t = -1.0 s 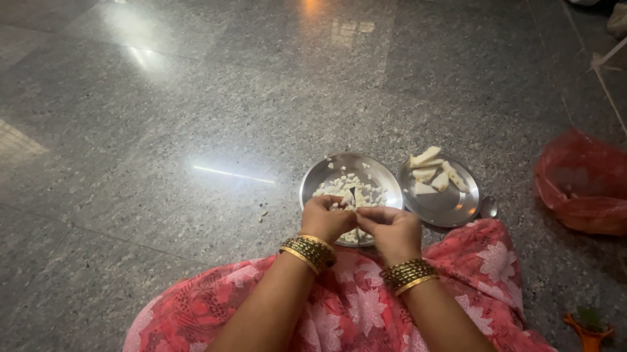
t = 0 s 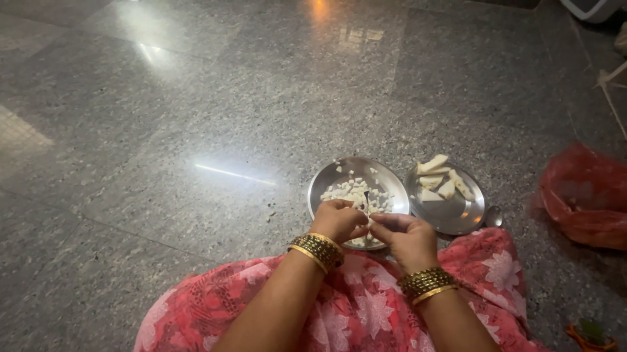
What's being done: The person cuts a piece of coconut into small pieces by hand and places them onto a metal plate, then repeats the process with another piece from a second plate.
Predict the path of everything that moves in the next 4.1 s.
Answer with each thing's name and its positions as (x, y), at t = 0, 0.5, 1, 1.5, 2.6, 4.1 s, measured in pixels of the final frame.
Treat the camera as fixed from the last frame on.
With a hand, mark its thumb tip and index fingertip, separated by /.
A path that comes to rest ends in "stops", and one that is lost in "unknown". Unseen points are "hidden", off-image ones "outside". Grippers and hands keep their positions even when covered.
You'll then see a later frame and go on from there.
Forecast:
small white coconut piece: (367, 219) (364, 215) (366, 219) (365, 220) (365, 217) (350, 194)
left hand: (362, 216)/(358, 206) (363, 215)/(359, 209) (363, 218)/(357, 211) (366, 222)/(357, 218) (365, 218)/(359, 211) (354, 194)/(344, 193)

